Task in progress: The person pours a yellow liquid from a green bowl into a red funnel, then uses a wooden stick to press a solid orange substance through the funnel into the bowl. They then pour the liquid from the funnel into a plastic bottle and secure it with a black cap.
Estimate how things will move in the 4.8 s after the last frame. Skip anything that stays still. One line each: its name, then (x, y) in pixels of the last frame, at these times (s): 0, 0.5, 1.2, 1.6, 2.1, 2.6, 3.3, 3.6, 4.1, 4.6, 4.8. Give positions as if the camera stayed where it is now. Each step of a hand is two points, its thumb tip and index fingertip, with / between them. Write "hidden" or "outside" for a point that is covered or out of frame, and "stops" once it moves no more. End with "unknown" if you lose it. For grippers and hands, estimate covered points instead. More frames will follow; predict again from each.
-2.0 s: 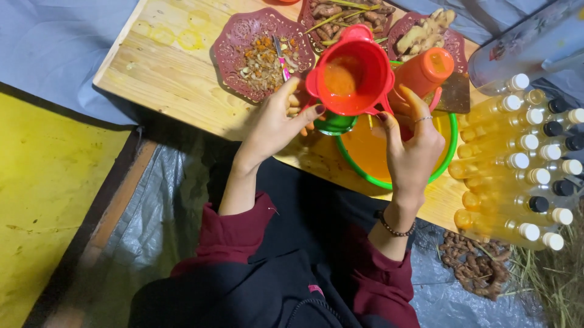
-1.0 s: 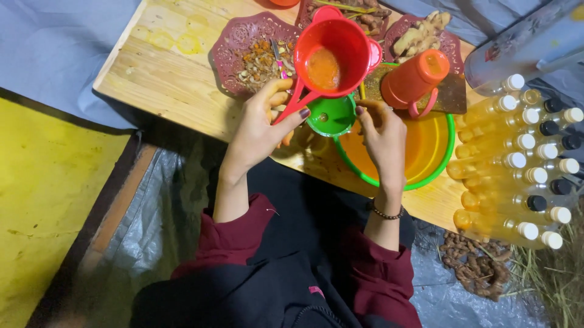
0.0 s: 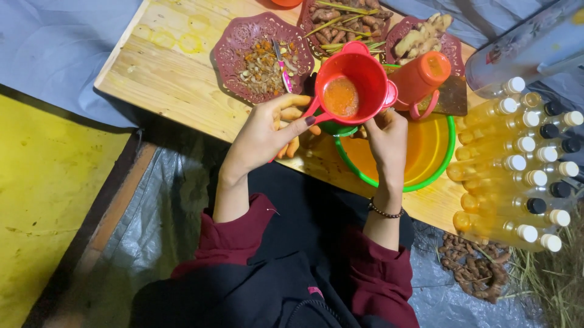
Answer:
stacked red plastic strainers: (350, 88) (342, 96) (336, 103) (335, 103) (357, 103) (397, 109) (388, 90) (395, 77) (483, 32) (535, 18) (514, 27)
green plastic funnel: (338, 128) (335, 131) hidden hidden hidden hidden hidden hidden (504, 75) (552, 57) (523, 68)
orange-red plastic mug: (420, 79) (420, 79) (420, 79) (420, 79) (420, 79) (420, 79) (442, 67) (460, 67) (520, 72) (486, 75) (479, 81)
left hand: (310, 121)/(310, 104) (303, 120)/(307, 108) (317, 147)/(301, 87) (314, 136)/(299, 87) (325, 143)/(324, 93) (373, 150)/(375, 101) (359, 127)/(361, 84) (366, 116)/(367, 80) (440, 76)/(442, 37) (502, 54)/(496, 9) (493, 56)/(490, 54)
right hand: (365, 112)/(363, 114) (360, 109)/(355, 113) (361, 108)/(355, 112) (360, 106)/(353, 110) (393, 111)/(390, 107) (430, 112)/(425, 110) (410, 123)/(415, 109) (412, 121)/(423, 99) (471, 96)/(458, 105) (462, 97)/(449, 104) (463, 95)/(449, 102)

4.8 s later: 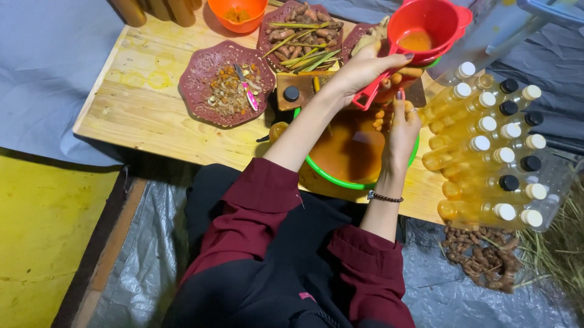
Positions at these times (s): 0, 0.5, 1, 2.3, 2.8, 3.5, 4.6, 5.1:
stacked red plastic strainers: (423, 30) (414, 43) (416, 57) stops
orange-red plastic mug: (397, 82) (398, 81) (388, 88) (387, 88) (377, 88) stops
plastic bottle full of orange drink: (278, 133) (278, 133) (278, 133) (278, 133) (278, 133) (272, 148) stops
black bottle cap: (291, 94) (291, 94) (291, 94) (275, 121) (272, 130) stops
left hand: (406, 58)/(410, 56) (396, 72)/(378, 41) (299, 67)/(296, 38) (276, 132)/(275, 112) (274, 138)/(270, 121) (278, 140)/(273, 124) (272, 131)/(265, 115) (260, 131)/(258, 118)
right hand: (401, 96)/(391, 104) (402, 97)/(391, 106) (402, 101)/(393, 109) (405, 103)/(398, 110) (421, 118)/(420, 124) (295, 154)/(279, 125) (300, 156)/(294, 121) (298, 156)/(294, 121)

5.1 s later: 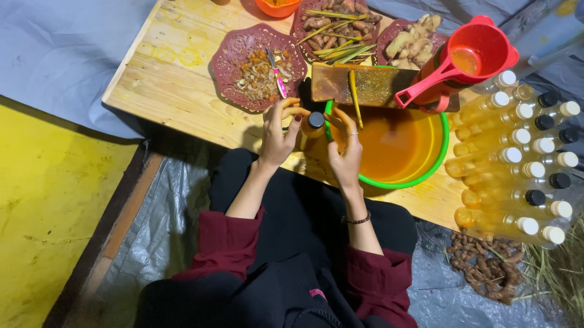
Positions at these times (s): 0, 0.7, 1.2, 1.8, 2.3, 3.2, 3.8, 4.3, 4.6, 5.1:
plastic bottle full of orange drink: (313, 137) (315, 137) (313, 136) (313, 136) (313, 136) (313, 136) (312, 131) (278, 127) (218, 80) outside
black bottle cap: (316, 119) (318, 119) (316, 119) (316, 119) (316, 119) (316, 119) (316, 117) (283, 116) (211, 63) outside
left hand: (300, 115)/(299, 101) (291, 116)/(297, 103) (288, 117)/(295, 100) (293, 120)/(300, 97) (294, 122)/(302, 96) (298, 118)/(299, 91) (316, 146)/(300, 122) (284, 140)/(271, 126) (240, 95)/(218, 85) (165, 15)/(148, 17)
right hand: (334, 145)/(336, 108) (328, 146)/(333, 104) (331, 145)/(337, 106) (337, 150)/(341, 113) (337, 152)/(338, 115) (340, 140)/(364, 103) (371, 140)/(379, 107) (367, 139)/(371, 107) (361, 137)/(360, 105) (364, 132)/(365, 102)

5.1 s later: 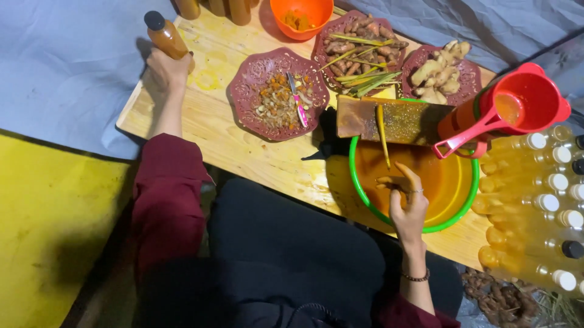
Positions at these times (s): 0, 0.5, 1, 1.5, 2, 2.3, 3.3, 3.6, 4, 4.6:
plastic bottle full of orange drink: (169, 41) (170, 22) (170, 12) (160, 36) stops
black bottle cap: (154, 20) outside outside (137, 18) stops
empty clear plastic bottle: (529, 241) (529, 241) (529, 241) (529, 241) (529, 241) (531, 251) (538, 282) (511, 298) (355, 277) (324, 259)
black bottle cap: (572, 249) (572, 249) (572, 249) (572, 249) hidden hidden outside (573, 291) (396, 251) (373, 244)
left hand: (189, 52)/(171, 54) (186, 44)/(156, 26) (196, 37)/(153, 23) (192, 65)/(175, 47) (251, 211)/(248, 193) (308, 218)/(312, 205) (328, 224)/(335, 211) (361, 247)/(368, 235) (358, 278)/(375, 260) (323, 259)/(352, 245)
right hand: (395, 194)/(398, 165) (396, 198)/(397, 172) (394, 200)/(394, 174) (454, 215)/(463, 205) (556, 269)/outside (575, 259)/outside outside (565, 291)/outside (393, 255)/(392, 240) (368, 248)/(369, 233)

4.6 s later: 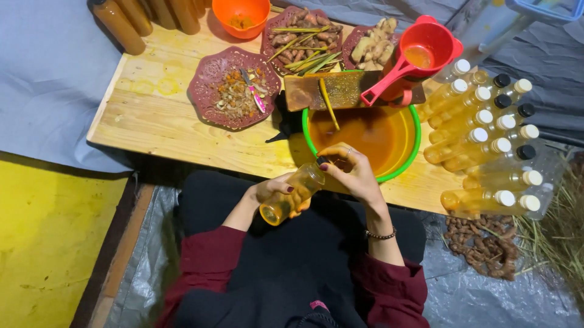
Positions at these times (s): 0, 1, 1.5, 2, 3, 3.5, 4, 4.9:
empty clear plastic bottle: (292, 194) (280, 144) (291, 149) (296, 148) stops
black bottle cap: (323, 162) (314, 113) (310, 94) stops
lemongrass stalk: hidden hidden hidden hidden (318, 57) (302, 21) (264, 27) (319, 127)
left hand: (289, 191)/(316, 180) (289, 143)/(275, 127) (306, 155)/(289, 134) (305, 155)/(293, 135) (304, 160)/(296, 136) (306, 160)/(297, 135) (308, 164)/(296, 138) (306, 162)/(297, 128)
right hand: (321, 167)/(320, 156) (308, 100)/(306, 88) (325, 53)/(318, 49) (311, 56)/(313, 59) (304, 68)/(302, 67) (303, 22)/(308, 13) (291, 47)/(297, 42) (310, 144)/(313, 126)

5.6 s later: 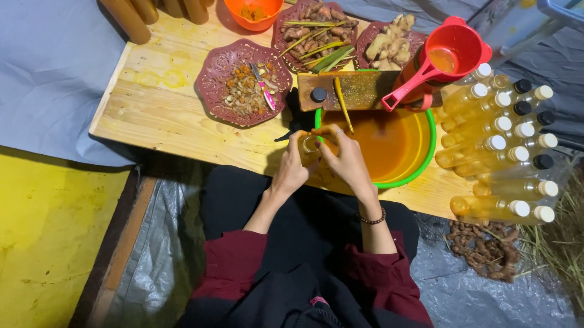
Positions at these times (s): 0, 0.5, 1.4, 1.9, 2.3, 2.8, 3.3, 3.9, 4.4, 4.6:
stacked red plastic strainers: (453, 52) (453, 52) (464, 46) (478, 33) (383, 66) (332, 53) (321, 58) (309, 48) (297, 57) (310, 64)
green plastic funnel: (431, 65) (431, 65) (431, 65) (431, 65) (431, 65) (431, 65) (443, 68) (433, 70) (323, 129) (320, 136)
orange-red plastic mug: (417, 82) (417, 82) (432, 79) (434, 84) (431, 82) (425, 85) stops
left hand: (318, 164)/(307, 134) (308, 160)/(285, 119) (435, 89)/(408, 72) (420, 73)/(421, 55) (331, 103)/(329, 93) (299, 99)/(294, 94) (288, 103)/(285, 98) (282, 101)/(276, 91) (263, 115)/(258, 112) (273, 117)/(268, 114)
right hand: (317, 145)/(316, 132) (403, 137)/(398, 130) (423, 105)/(426, 105) (425, 106)/(429, 100) (426, 104)/(427, 104) (432, 91)/(459, 83) (436, 92)/(439, 80) (445, 98)/(447, 91) (343, 147)/(341, 143) (341, 154)/(337, 149)

